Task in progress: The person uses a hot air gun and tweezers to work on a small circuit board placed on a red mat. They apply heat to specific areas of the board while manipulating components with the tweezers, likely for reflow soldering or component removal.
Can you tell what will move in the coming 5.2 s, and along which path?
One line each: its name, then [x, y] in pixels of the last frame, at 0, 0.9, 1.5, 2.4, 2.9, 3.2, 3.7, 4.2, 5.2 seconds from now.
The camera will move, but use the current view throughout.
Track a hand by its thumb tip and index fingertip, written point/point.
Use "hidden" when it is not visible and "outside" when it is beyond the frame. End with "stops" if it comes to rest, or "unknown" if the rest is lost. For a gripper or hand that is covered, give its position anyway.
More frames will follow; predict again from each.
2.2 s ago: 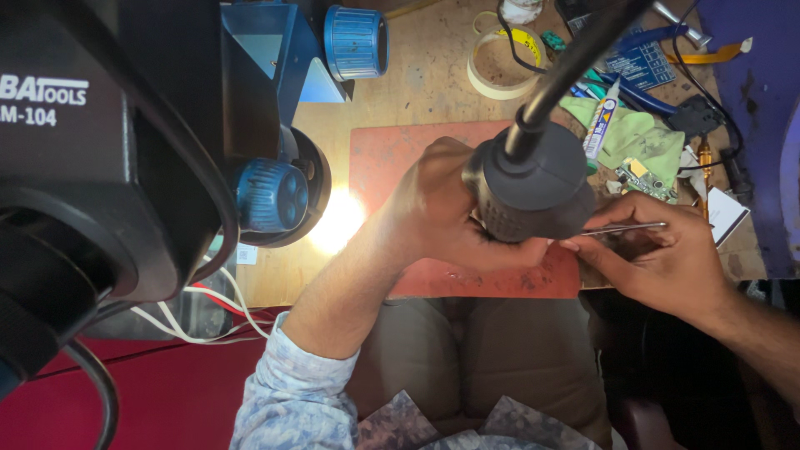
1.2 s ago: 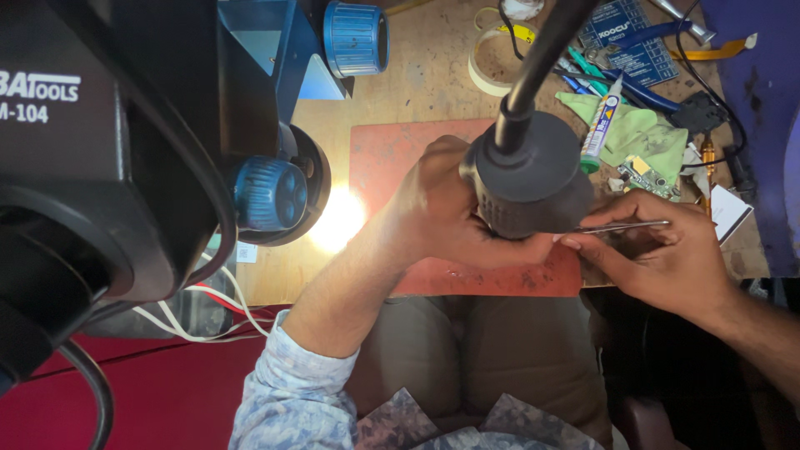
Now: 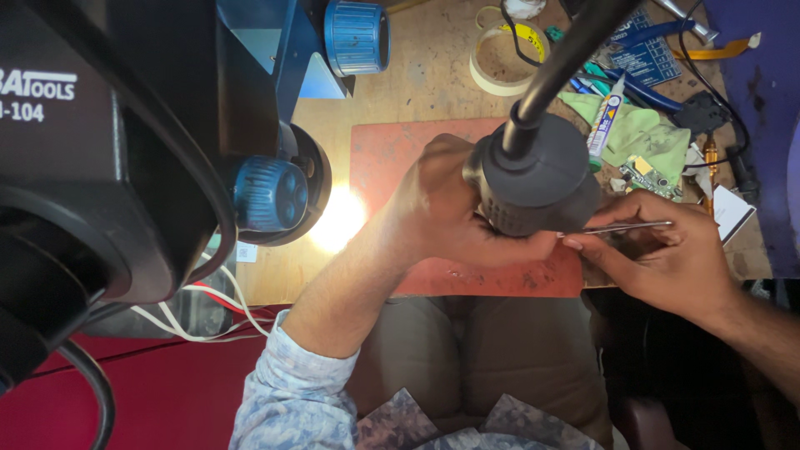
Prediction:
metal tweezers: [619, 228] [619, 227] [620, 228] [620, 226] [626, 221] [624, 222] [633, 216] stops
right hand: [583, 246]/[590, 227] [584, 246]/[592, 227] [588, 246]/[592, 226] [586, 246]/[593, 226] [595, 237]/[596, 220] [598, 234]/[599, 221] [610, 223]/[621, 210] [612, 224]/[611, 212] [614, 224]/[625, 215]

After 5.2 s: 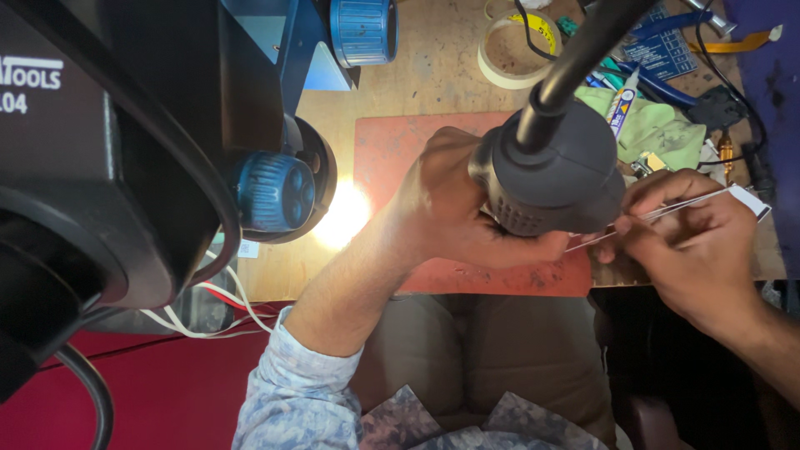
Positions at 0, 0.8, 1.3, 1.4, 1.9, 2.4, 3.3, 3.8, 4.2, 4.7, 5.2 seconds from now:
metal tweezers: [650, 216] [652, 213] [647, 219] [645, 219] [643, 216] [642, 216] [643, 209] [644, 213] [643, 222] [641, 217] [635, 226]
left hand: [563, 238]/[546, 167] [562, 237]/[559, 174] [566, 242]/[561, 176] [568, 241]/[559, 178] [568, 228]/[554, 172] [568, 228]/[550, 174] [565, 232]/[548, 176] [567, 241]/[557, 181] [566, 244]/[558, 179] [564, 240]/[559, 180] [563, 234]/[549, 172]
right hand: [624, 222]/[637, 213] [607, 227]/[628, 222] [593, 223]/[627, 230] [592, 224]/[626, 226] [586, 225]/[596, 216] [585, 234]/[593, 210] [584, 238]/[585, 199] [583, 239]/[585, 205] [590, 241]/[601, 226] [590, 245]/[598, 222] [600, 246]/[616, 234]

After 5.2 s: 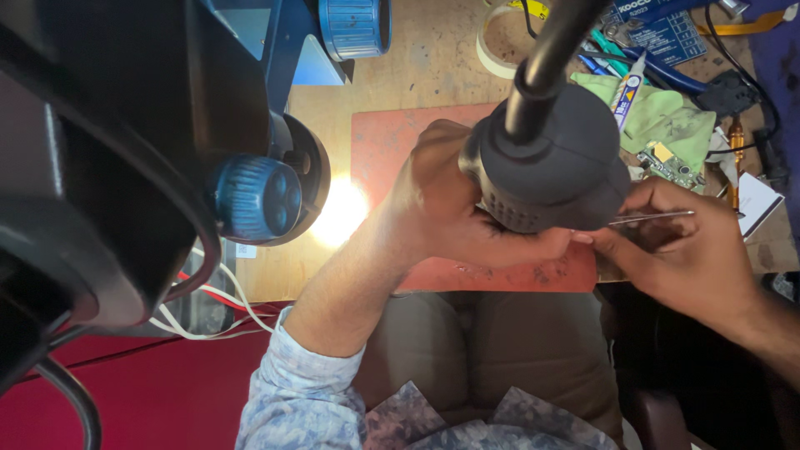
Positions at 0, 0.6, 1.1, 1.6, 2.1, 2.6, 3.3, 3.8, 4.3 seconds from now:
black hot air gun: [550, 162] [560, 172] [566, 172] [561, 172] [559, 165] [563, 167] [566, 169] [562, 163] [556, 163]
left hand: [566, 231]/[551, 166] [569, 242]/[565, 183] [569, 235]/[565, 171] [568, 240]/[559, 179] [570, 231]/[555, 173] [568, 234]/[557, 165] stops
right hand: [604, 240]/[621, 227] [604, 242]/[605, 225] [604, 245]/[601, 223] [604, 245]/[610, 227] [595, 246]/[620, 236] [596, 246]/[613, 234] [600, 247]/[613, 233] [601, 248]/[616, 235] [597, 241]/[608, 229]

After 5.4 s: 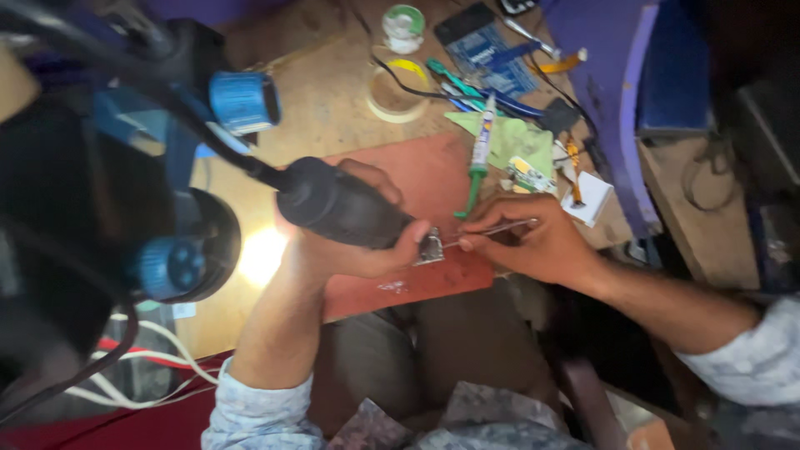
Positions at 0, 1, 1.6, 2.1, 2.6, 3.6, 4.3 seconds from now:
black hot air gun: [350, 207] [331, 221] [323, 220] [280, 416] outside [285, 287] [304, 243]
metal tweezers: [492, 231] [484, 245] [487, 247] [487, 247] [480, 248] [485, 247] [489, 249]
left hand: [424, 232]/[389, 198] [401, 245]/[371, 210] [391, 235]/[356, 206] [385, 358]/[322, 344] outside [361, 262]/[303, 241] [393, 229]/[341, 200]
right hand: [472, 250]/[469, 237] [474, 266]/[466, 247] [477, 264]/[469, 246] [478, 263]/[471, 247] [474, 263]/[470, 244] [478, 264]/[471, 246] [480, 266]/[473, 248]

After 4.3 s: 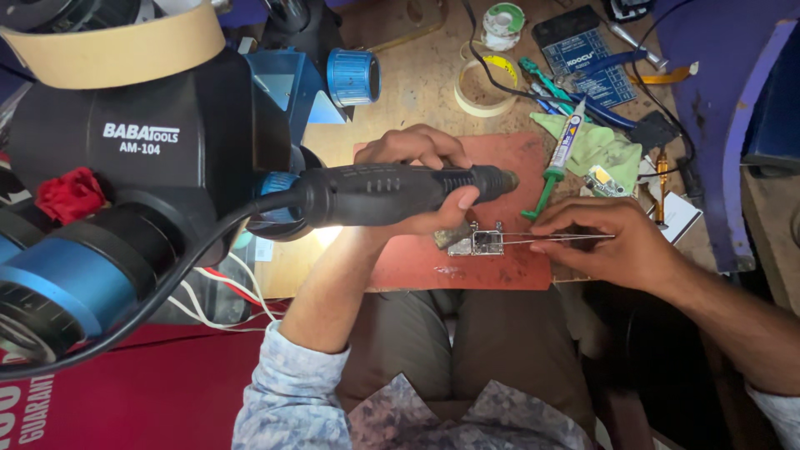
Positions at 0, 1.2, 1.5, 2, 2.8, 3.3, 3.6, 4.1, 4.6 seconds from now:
black hot air gun: [394, 195] [378, 235] [375, 241] [379, 243] [389, 248] [384, 249] [396, 251] [408, 198] [401, 216]
left hand: [474, 196]/[434, 161] [454, 240]/[429, 214] [453, 241]/[428, 218] [454, 245]/[429, 220] [463, 245]/[435, 225] [456, 251]/[426, 230] [478, 245]/[443, 224] [492, 189]/[451, 179] [477, 229]/[441, 210]

